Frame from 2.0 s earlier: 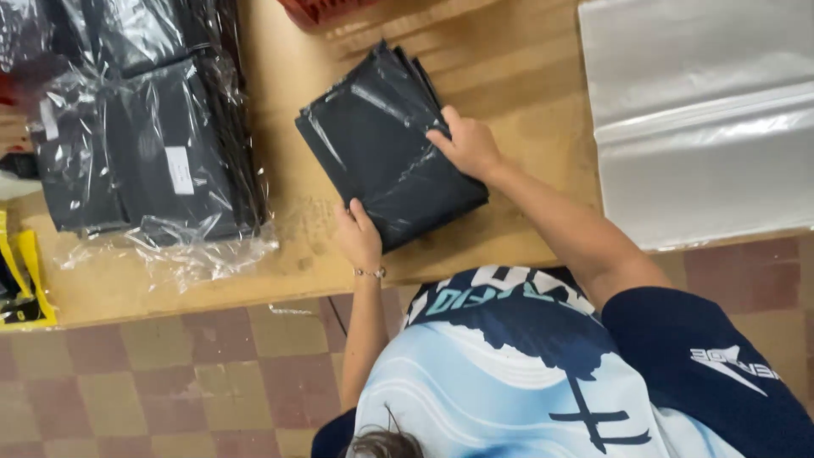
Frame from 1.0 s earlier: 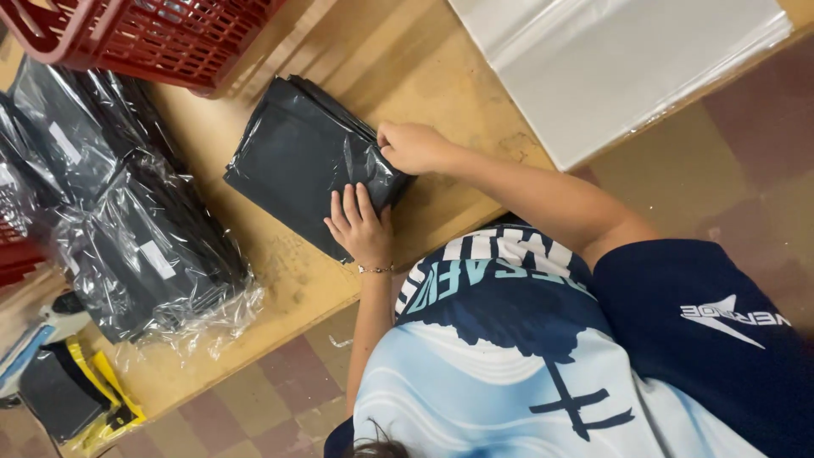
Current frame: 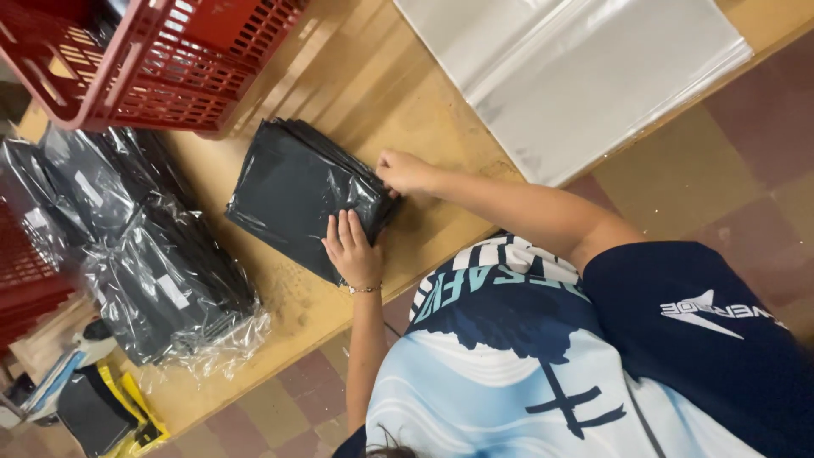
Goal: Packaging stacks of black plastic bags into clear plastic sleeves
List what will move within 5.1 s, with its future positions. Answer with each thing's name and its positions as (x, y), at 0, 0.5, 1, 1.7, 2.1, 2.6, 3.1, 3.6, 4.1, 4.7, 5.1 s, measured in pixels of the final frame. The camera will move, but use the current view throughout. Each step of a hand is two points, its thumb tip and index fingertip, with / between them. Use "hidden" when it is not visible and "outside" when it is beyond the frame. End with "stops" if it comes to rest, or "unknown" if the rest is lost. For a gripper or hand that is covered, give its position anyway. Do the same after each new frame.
clear plastic sleeve: (572, 70) (572, 70) (536, 30) outside outside (119, 133) (255, 211) (273, 202) (263, 207) (273, 203) (275, 211)
left hand: (384, 226)/(349, 214) (410, 224)/(370, 212) (545, 177)/(540, 149) (544, 159)/(532, 155) (448, 155)/(409, 140) (266, 213)/(275, 218) (304, 260)/(324, 273) (338, 250)/(325, 246) (308, 232)/(319, 234) (315, 248)/(312, 250) (278, 279)/(276, 278)
right hand: (379, 169)/(383, 176) (430, 82)/(430, 83) outside outside outside outside (274, 231)/(239, 211) (332, 225)/(340, 218) (309, 233)/(322, 218) (326, 205)/(328, 201) (335, 172)/(340, 170)

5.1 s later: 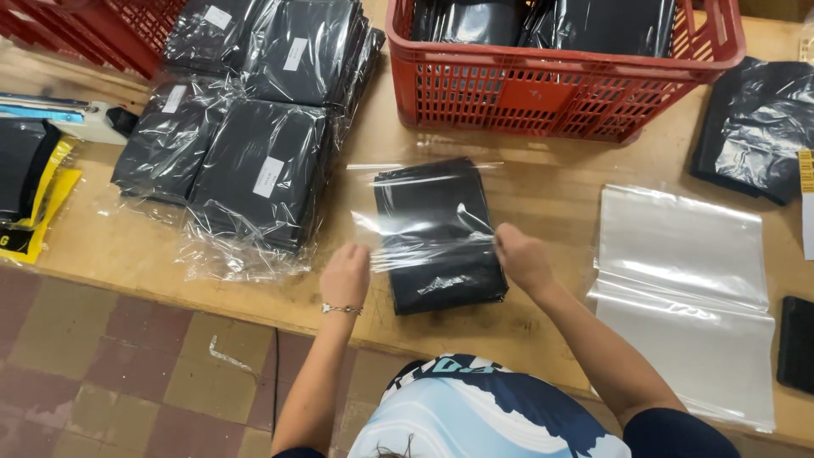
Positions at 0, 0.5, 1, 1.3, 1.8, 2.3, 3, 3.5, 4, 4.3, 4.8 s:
stack of folded black plastic bags: (439, 237) (439, 237) (439, 237) (439, 237) (447, 269) (454, 250) (459, 253) (461, 256) (460, 263) (459, 267) (457, 272)
clear plastic sleeve: (430, 219) (445, 226) (423, 112) (427, 150) (440, 183) (452, 174) (457, 173) (454, 184) (456, 187) (452, 190) (452, 194)
left hand: (366, 259)/(368, 258) (367, 259)/(358, 260) (352, 150)/(355, 151) (379, 184)/(379, 183) (397, 221)/(395, 224) (399, 210)/(405, 220) (417, 217)/(404, 226) (402, 234)/(397, 239) (394, 233)/(386, 241) (403, 232)/(403, 233) (412, 239)/(413, 222)
right hand: (495, 240)/(502, 244) (529, 222)/(548, 220) (495, 129)/(498, 134) (481, 166)/(472, 158) (480, 222)/(479, 224) (514, 215)/(509, 226) (503, 213)/(518, 231) (520, 224)/(524, 222) (503, 238)/(487, 222) (509, 254)/(498, 250) (499, 255)/(486, 245)

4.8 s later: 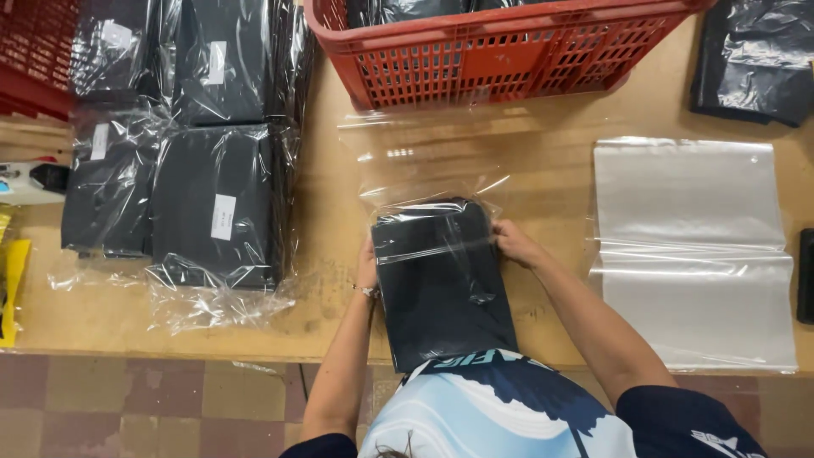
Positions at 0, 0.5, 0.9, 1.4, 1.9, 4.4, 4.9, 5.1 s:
stack of folded black plastic bags: (443, 284) (443, 281) (441, 283) (437, 287) (433, 288) (428, 227) stops
clear plastic sleeve: (426, 184) (431, 184) (427, 189) (430, 190) (425, 213) (464, 231) stops
left hand: (392, 243)/(390, 225) (387, 240)/(381, 219) (374, 244)/(370, 229) (368, 249)/(367, 242) (361, 288)/(362, 285) unknown
right hand: (488, 240)/(472, 232) (478, 234)/(468, 230) (469, 238)/(463, 230) (489, 260)/(493, 263) (493, 253)/(496, 249) outside outside outside

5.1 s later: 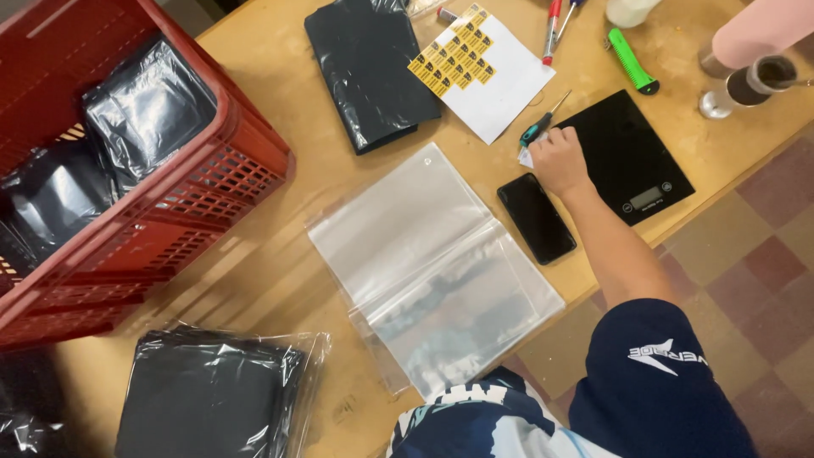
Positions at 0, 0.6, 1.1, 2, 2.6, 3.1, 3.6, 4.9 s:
stack of folded black plastic bags: (206, 397) (206, 397) (206, 397) (206, 397) (214, 404) (235, 387) (177, 422) hidden
clear plastic sleeve: (225, 394) (206, 419) outside outside outside outside outside hidden
small white paper label: (525, 158) (409, 278) outside outside (170, 442) (169, 446) outside hidden
right hand: (536, 145)/(538, 152) (403, 271)/(401, 278) outside (313, 456)/(277, 451) (230, 431)/(214, 392) (273, 334)/(278, 324) (199, 457)/(190, 419) unknown

